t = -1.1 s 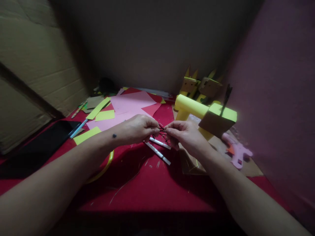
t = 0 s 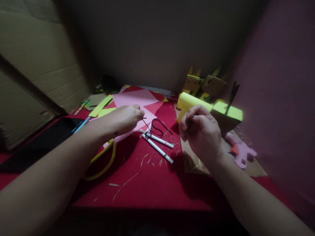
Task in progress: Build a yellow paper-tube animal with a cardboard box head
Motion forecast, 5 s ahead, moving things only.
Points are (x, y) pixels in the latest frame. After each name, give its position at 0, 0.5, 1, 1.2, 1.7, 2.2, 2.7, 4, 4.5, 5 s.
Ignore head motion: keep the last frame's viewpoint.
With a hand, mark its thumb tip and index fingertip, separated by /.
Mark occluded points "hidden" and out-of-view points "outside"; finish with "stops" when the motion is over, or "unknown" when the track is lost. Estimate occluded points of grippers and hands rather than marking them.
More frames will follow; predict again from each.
black string: (155, 128) (164, 135) (165, 133) (164, 131) (164, 130) (159, 121) (158, 117) (165, 130) (164, 131) (165, 125)
left hand: (135, 119)/(138, 126) (152, 131)/(158, 137) (155, 131)/(159, 137) (155, 128)/(158, 132) (157, 129)/(154, 134) (154, 114)/(151, 117) unknown
right hand: (190, 116)/(192, 116) (162, 125)/(161, 141) (162, 131)/(167, 138) (164, 130)/(170, 138) (165, 129)/(170, 137) (164, 129)/(167, 131) (168, 124)/(172, 128) (163, 128)/(167, 134) (163, 126)/(160, 127) (163, 127)/(166, 133)

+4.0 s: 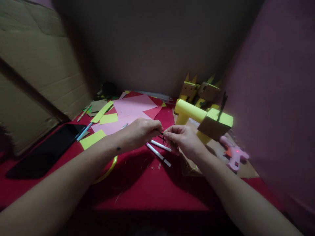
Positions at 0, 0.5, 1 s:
left hand: (159, 132)/(159, 136) (160, 131)/(158, 137) (158, 127)/(161, 129)
right hand: (162, 134)/(166, 139) (162, 132)/(159, 133) (161, 133)/(164, 138)

